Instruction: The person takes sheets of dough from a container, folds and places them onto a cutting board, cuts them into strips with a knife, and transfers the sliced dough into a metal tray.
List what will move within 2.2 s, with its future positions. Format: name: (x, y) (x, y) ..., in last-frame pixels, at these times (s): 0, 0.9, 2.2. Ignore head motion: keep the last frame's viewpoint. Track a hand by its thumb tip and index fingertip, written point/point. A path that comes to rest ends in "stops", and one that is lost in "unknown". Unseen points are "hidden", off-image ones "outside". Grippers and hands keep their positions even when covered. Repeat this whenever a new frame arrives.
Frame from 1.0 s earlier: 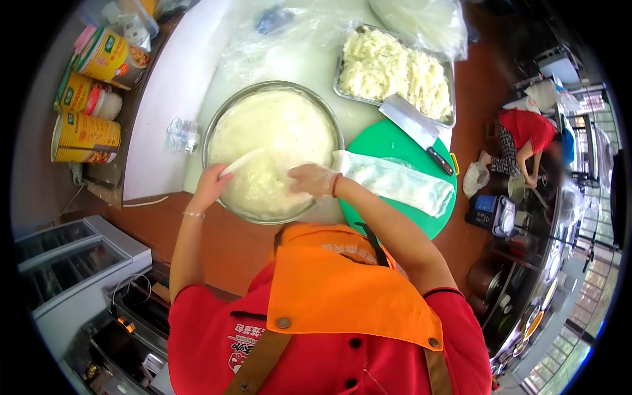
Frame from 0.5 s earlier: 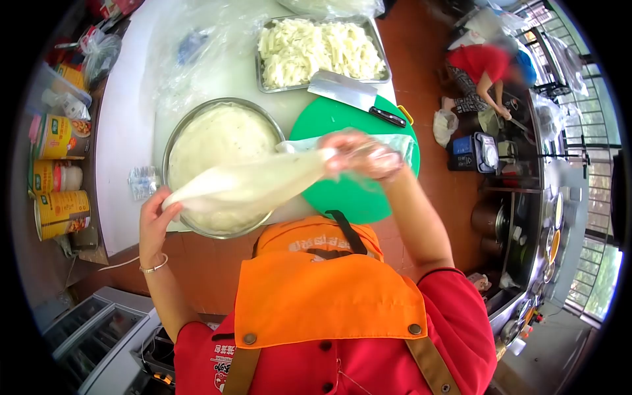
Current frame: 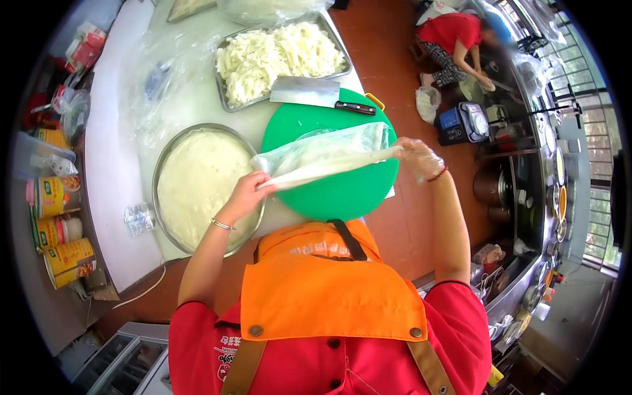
thin dough sheet: (331, 165) (314, 163) (314, 163)
cleaver with black handle: (318, 96) (316, 108) (389, 157)
left hand: (274, 188)/(270, 185) (293, 129)/(303, 104) (381, 127)/(384, 117)
right hand: (396, 154)/(392, 151) (357, 129)/(357, 127) (393, 185)/(402, 190)

